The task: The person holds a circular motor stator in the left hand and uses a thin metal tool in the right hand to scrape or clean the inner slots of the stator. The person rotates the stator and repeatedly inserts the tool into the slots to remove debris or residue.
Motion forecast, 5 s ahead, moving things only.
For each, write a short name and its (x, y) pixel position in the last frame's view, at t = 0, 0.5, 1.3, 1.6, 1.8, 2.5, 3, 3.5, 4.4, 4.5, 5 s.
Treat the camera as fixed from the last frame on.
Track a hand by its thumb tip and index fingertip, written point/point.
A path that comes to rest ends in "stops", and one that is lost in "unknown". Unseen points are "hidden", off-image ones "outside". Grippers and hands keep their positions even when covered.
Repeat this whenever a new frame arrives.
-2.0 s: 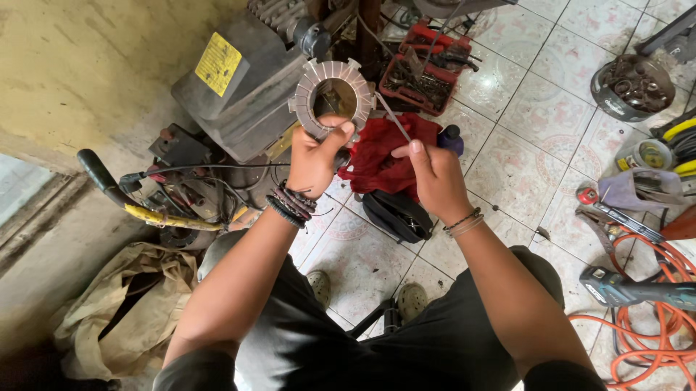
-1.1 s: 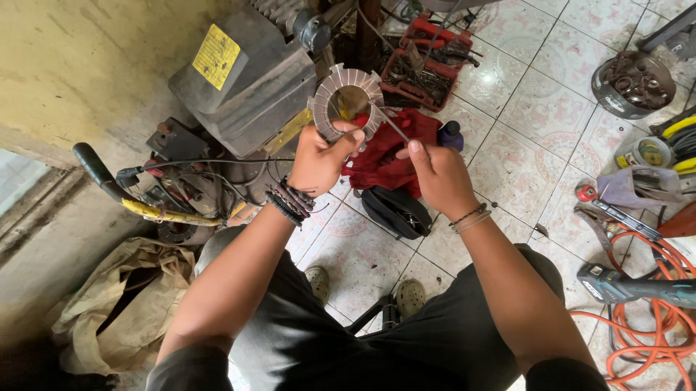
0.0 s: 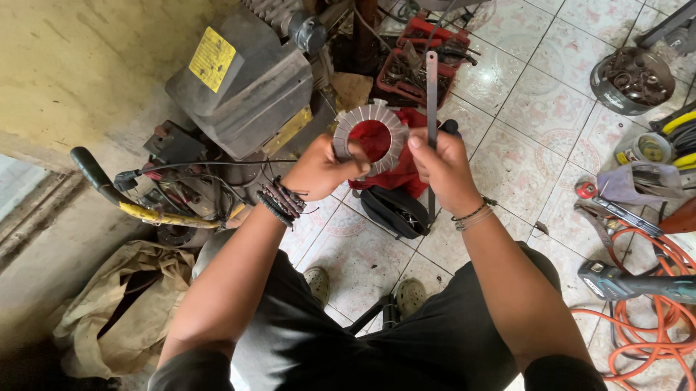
notched metal ring (stator): (370, 139) (375, 131) (352, 118) (360, 123) (343, 109) (297, 86) (370, 133) (377, 122) (351, 117) (335, 110) (292, 87)
thin hacksaw blade: (432, 130) (437, 133) (394, 140) (390, 137) (389, 140) (394, 146) (429, 134) (436, 132) (389, 141) (386, 142) (403, 139)
left hand: (371, 169)/(369, 171) (397, 160)/(398, 156) (375, 141)/(376, 140) (381, 147)/(381, 146) (367, 134)/(369, 136) (325, 107)/(328, 110) (380, 164)/(378, 166) (393, 161)/(397, 149) (370, 137)/(373, 142) (358, 130)/(365, 137) (319, 107)/(327, 114)
right hand: (411, 138)/(403, 139) (410, 138)/(403, 139) (401, 141)/(377, 146) (400, 141)/(380, 146) (401, 144)/(383, 150) (404, 151)/(392, 164) (404, 143)/(397, 138) (408, 138)/(400, 138) (400, 143)/(375, 163) (396, 146)/(376, 164) (416, 144)/(402, 167)

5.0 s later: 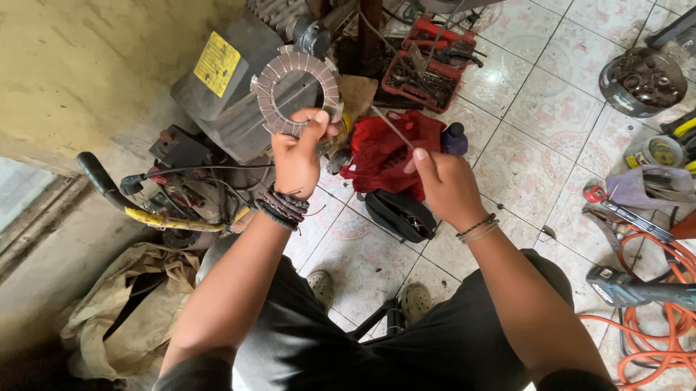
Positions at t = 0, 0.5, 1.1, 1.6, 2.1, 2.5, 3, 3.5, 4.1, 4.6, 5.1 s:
notched metal ring (stator): (297, 93) (382, 145) (384, 136) (374, 135) (368, 130) stops
thin hacksaw blade: (409, 144) (440, 138) (449, 142) (437, 139) (412, 139) (402, 146) stops
left hand: (324, 113)/(332, 120) (395, 175)/(392, 184) (383, 162)/(400, 155) (391, 160)/(395, 148) (380, 154)/(388, 142) (382, 157)/(390, 144) (384, 158)/(392, 146) (379, 153)/(386, 141) stops
right hand: (422, 150)/(408, 173) (416, 144)/(411, 154) (422, 144)/(412, 146) (416, 149)/(406, 149) (423, 140)/(405, 179) (414, 145)/(401, 186) (415, 150)/(394, 178) (411, 152)/(388, 170) (411, 153)/(387, 168) (413, 151)/(386, 165) (415, 152)/(388, 161)

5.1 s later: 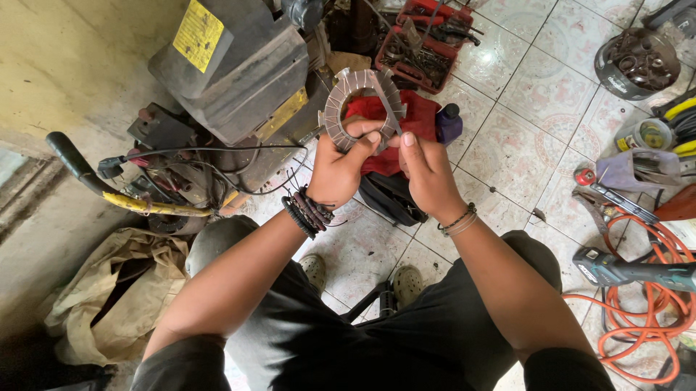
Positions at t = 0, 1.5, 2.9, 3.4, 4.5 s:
notched metal ring (stator): (362, 111) (335, 98) (337, 101) stops
thin hacksaw blade: (396, 126) (382, 120) stops
left hand: (376, 134)/(385, 123) (356, 124)/(363, 113) (357, 127)/(365, 117) stops
right hand: (411, 133)/(383, 143) (405, 147)/(390, 111) stops

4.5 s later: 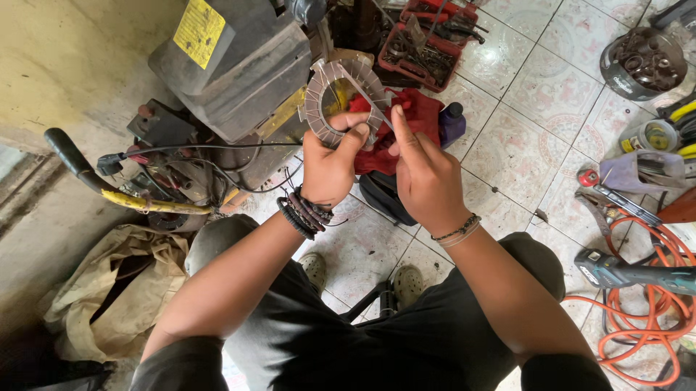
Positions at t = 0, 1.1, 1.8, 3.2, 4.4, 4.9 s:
notched metal ring (stator): (345, 101) (349, 105) (345, 103) (347, 99) (354, 104) (367, 90)
thin hacksaw blade: (385, 118) (387, 119) (386, 119) (402, 120) (428, 108) (428, 97)
left hand: (363, 127)/(372, 117) (368, 128)/(377, 119) (364, 125)/(372, 117) (369, 130)/(373, 117) (372, 135)/(378, 124) (389, 119)/(394, 104)
right hand: (409, 148)/(394, 110) (410, 146)/(396, 108) (409, 146)/(395, 108) (418, 141)/(402, 108) (438, 126)/(420, 104) (440, 115)/(409, 107)

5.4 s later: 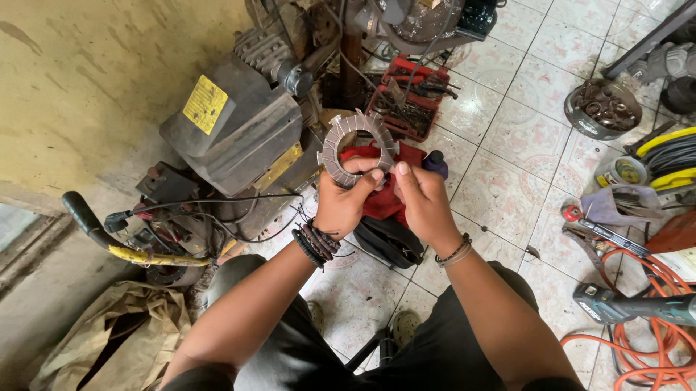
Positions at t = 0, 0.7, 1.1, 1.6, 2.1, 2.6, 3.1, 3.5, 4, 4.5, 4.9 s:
notched metal ring (stator): (358, 150) (356, 151) (349, 151) (347, 150) (351, 152) (359, 155) (345, 150) (341, 149) (352, 155) (349, 156) (346, 157)
thin hacksaw blade: (391, 160) (390, 161) (385, 163) (384, 162) (386, 162) (389, 164) (382, 166) (383, 163) (383, 166) stops
right hand: (401, 160)/(398, 204) (401, 164)/(399, 203) (398, 164)/(394, 208) (397, 165)/(397, 207) (401, 166)/(392, 202) (400, 169)/(397, 206) (396, 168)/(393, 207) (398, 171)/(373, 171) (396, 167)/(392, 204) (393, 169)/(391, 203) (391, 172)/(382, 194)

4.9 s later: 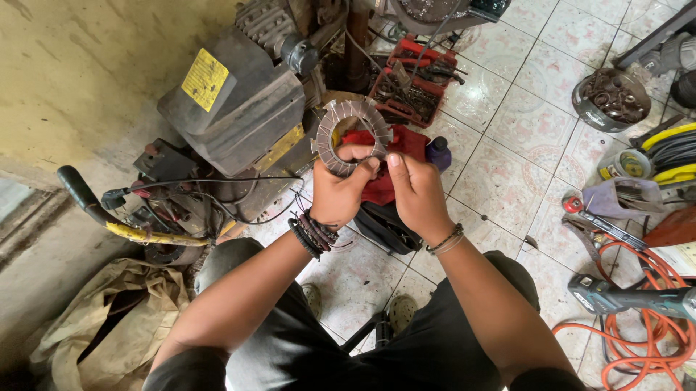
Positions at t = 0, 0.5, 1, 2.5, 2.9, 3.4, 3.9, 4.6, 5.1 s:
notched metal ring (stator): (351, 138) (350, 138) (350, 138) (337, 130) (343, 134) (341, 133) (340, 133) (336, 125) (335, 125)
left hand: (376, 159)/(378, 151) (374, 160)/(375, 151) (374, 159)/(375, 151) (363, 153)/(363, 145) (369, 157)/(370, 147) (368, 156)/(369, 147) (368, 155)/(368, 145) (361, 149)/(361, 139) (359, 145)/(360, 137)
right hand: (397, 155)/(386, 178) (396, 154)/(384, 176) (395, 156)/(382, 172) (393, 157)/(373, 154) stops

